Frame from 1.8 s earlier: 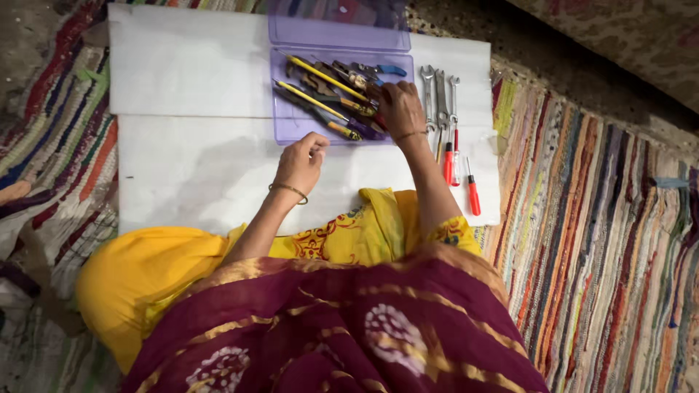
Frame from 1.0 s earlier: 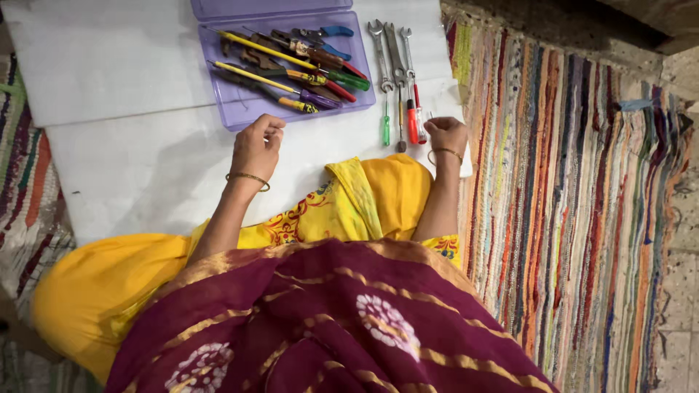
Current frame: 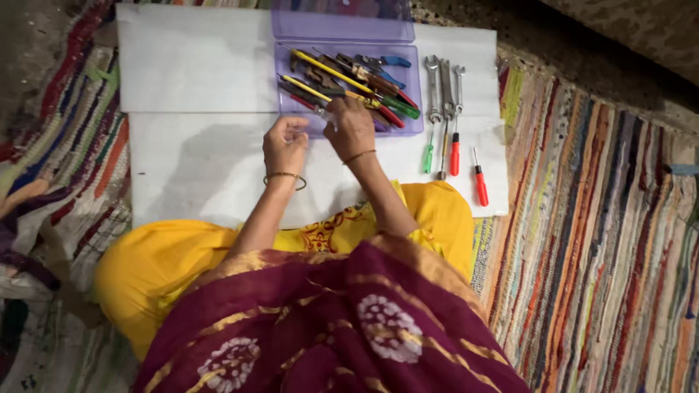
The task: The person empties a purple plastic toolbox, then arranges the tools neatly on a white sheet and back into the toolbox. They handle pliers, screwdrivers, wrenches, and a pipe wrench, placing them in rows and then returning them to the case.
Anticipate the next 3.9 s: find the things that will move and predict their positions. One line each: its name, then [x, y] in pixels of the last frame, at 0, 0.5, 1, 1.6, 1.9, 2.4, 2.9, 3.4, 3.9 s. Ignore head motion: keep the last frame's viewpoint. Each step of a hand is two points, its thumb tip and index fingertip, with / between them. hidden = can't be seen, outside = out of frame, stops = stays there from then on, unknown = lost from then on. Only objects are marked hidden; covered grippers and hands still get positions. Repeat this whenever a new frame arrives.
thin screwdriver with dark knob: [443, 151] [443, 151] [441, 148] [381, 56] [369, 54] stops
long orange-handled screwdriver: [455, 147] [455, 147] [455, 147] [455, 147] [455, 147] [455, 147] [458, 138] [453, 141] [316, 125]
short orange-handled screwdriver: [481, 183] [481, 183] [481, 183] [481, 183] [481, 183] [487, 171] [485, 174] [510, 122] [375, 83]
left hand: [304, 137]/[304, 123] [304, 133]/[307, 124] [309, 133]/[311, 125] [308, 133]/[312, 124] [305, 128]/[309, 118] [326, 141]/[328, 130] [465, 156]/[459, 147] [464, 149]/[451, 145] [321, 127]/[317, 128]
right hand: [330, 123]/[330, 109] [338, 120]/[339, 114] [436, 168]/[456, 163] [403, 72]/[406, 74] [388, 61]/[389, 61] [478, 173]/[489, 168] [476, 176]/[482, 178] [489, 125]/[496, 120] [369, 84]/[372, 72]

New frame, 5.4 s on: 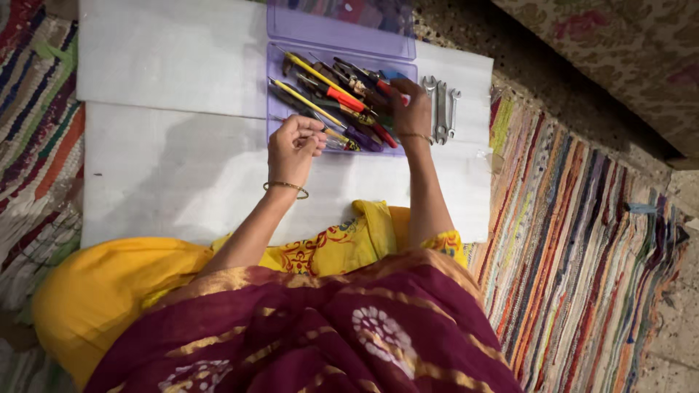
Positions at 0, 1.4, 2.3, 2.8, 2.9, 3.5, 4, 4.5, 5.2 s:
small silver wrench: [453, 114] [453, 114] [459, 108] [310, 119] [306, 120] [313, 118] stops
flat grey spanner: [441, 112] [441, 112] [441, 112] [441, 112] [441, 112] [441, 112] [447, 95] [420, 69] [322, 92]
left hand: [315, 136]/[319, 128] [307, 135]/[312, 126] [319, 134]/[323, 127] [320, 132]/[323, 127] [315, 131]/[318, 125] [322, 145]/[324, 136] [333, 146]/[334, 139] [330, 149]/[331, 140] [322, 152]/[322, 146]
right hand: [395, 89]/[394, 81] [351, 127]/[356, 117] [457, 117]/[464, 123] [330, 140]/[327, 135] [325, 141]/[321, 132] [407, 105]/[406, 99] [444, 116]/[457, 118] [430, 105]/[426, 99] [425, 101]/[432, 97]

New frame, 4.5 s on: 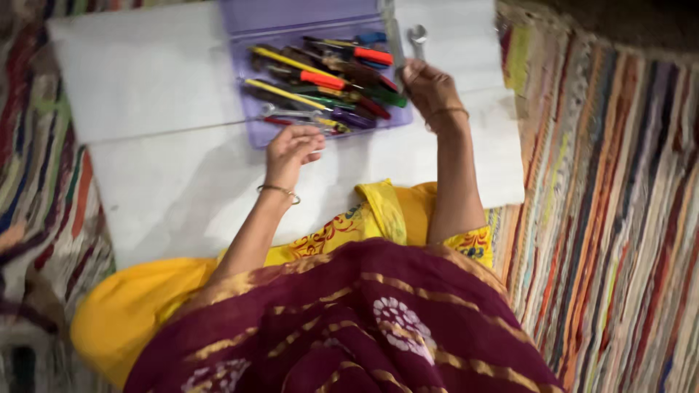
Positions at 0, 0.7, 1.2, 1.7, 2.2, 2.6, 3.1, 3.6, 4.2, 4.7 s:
flat grey spanner: [394, 38] [299, 87] stops
large silver wrench: [418, 49] [412, 64] [420, 64] [363, 40] [351, 54] [354, 53] [347, 56] stops
left hand: [314, 140]/[314, 132] [308, 145]/[308, 139] [307, 149]/[309, 139] [327, 126]/[326, 111] [334, 66]/[331, 55] [314, 51]/[318, 24] [287, 119]/[293, 106] [285, 156]/[291, 125] [260, 121]/[245, 95] [258, 134]/[252, 112]
right hand: [411, 73]/[406, 68] [404, 70]/[411, 64] [424, 79]/[435, 77] [372, 58]/[375, 41] [383, 46]/[386, 41] [398, 60]/[401, 48] [389, 77]/[386, 70] [360, 131]/[353, 124] [400, 39]/[406, 31] outside

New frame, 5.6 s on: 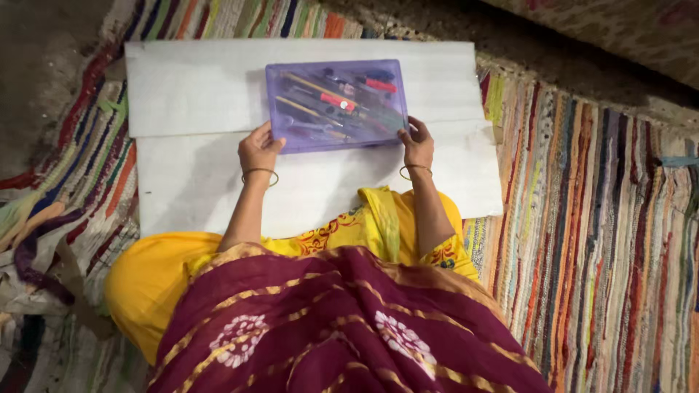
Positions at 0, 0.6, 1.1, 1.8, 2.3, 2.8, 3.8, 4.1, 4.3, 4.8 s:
flat grey spanner: [318, 105] [318, 105] [318, 105] [318, 105] [318, 105] [307, 101] [420, 92] stops
left hand: [285, 139]/[275, 117] [286, 147]/[274, 127] [288, 142]/[275, 128] [296, 127]/[294, 115] [308, 139]/[307, 135] [308, 139]/[306, 133] [302, 147]/[313, 142] stops
right hand: [400, 132]/[409, 118] [402, 132]/[408, 125] [407, 126]/[409, 127] [418, 13]/outside [367, 90]/[365, 88] [323, 122]/[325, 110] [427, 104]/[426, 104] [420, 98]/[425, 88] [388, 87]/[388, 87] [392, 89]/[397, 85]

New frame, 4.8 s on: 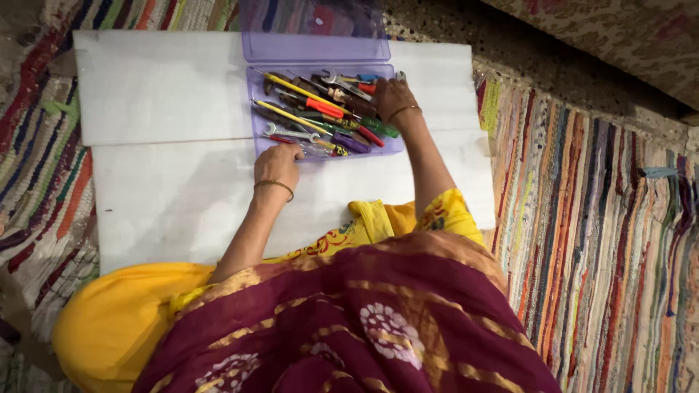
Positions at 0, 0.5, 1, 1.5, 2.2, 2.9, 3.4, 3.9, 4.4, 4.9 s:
large silver wrench: [353, 88] [425, 95] [424, 89] [439, 98] stops
brown-handled screwdriver: [336, 95] [336, 95] [336, 95] [339, 90] [365, 96] [330, 105] [333, 130] [316, 129] stops
long yellow-shafted screwdriver with green handle: [331, 105] [331, 105] [331, 105] [331, 105] [331, 105] [331, 105] [331, 105] [347, 107] [343, 106] [344, 96]
left hand: [287, 161]/[299, 156] [292, 159]/[298, 156] [303, 156]/[310, 152] [375, 102]/[383, 93] [376, 100]/[377, 71] [350, 112]/[334, 77] [346, 143]/[333, 130] [332, 136]/[322, 124] [331, 141]/[318, 130] [328, 137]/[316, 127]
right hand: [376, 97]/[381, 93] [438, 112]/[437, 117] [438, 111]/[435, 114] [429, 107]/[437, 100] [395, 110]/[397, 106] [354, 136]/[350, 126] [395, 123]/[395, 111] [387, 111]/[391, 105] [388, 105]/[398, 99] [402, 105]/[399, 94]

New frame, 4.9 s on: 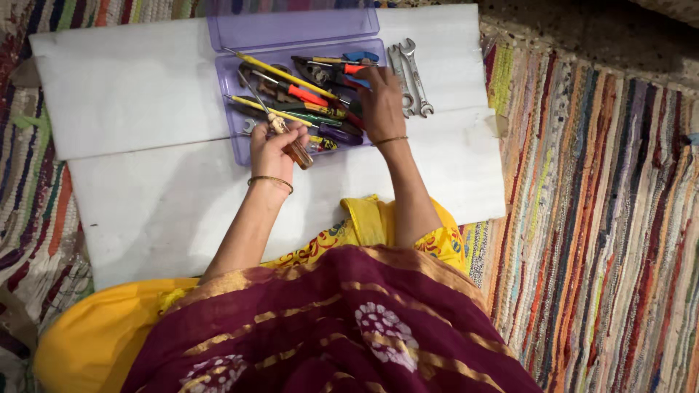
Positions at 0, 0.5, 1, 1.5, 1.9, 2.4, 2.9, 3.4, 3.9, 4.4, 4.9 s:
brown-handled screwdriver: [278, 123] [234, 99] [233, 103] [234, 104] [241, 106] [249, 107] [263, 115] [264, 112] [265, 114] [263, 118] [254, 123]
blue-handled pliers: [357, 59] [357, 59] [357, 59] [357, 59] [357, 59] [357, 59] [357, 59] [348, 58] [351, 62] [347, 61] [298, 106]
left hand: [292, 130]/[279, 120] [251, 106]/[231, 89] [251, 111]/[231, 95] [251, 108]/[231, 96] [260, 113]/[239, 98] [268, 115]/[249, 101] [279, 122]/[263, 107] [282, 122]/[265, 109] [283, 123]/[267, 112] [280, 125]/[264, 110] [273, 124]/[260, 118]
right hand: [365, 90]/[360, 77] [324, 140]/[325, 135] [346, 109]/[345, 105] [388, 95]/[386, 89] [371, 74]/[366, 66] [346, 83]/[358, 78] [371, 62]/[359, 62] [361, 58]/[368, 51] [362, 61]/[374, 51] [370, 59]/[369, 56] [322, 116]/[325, 111]

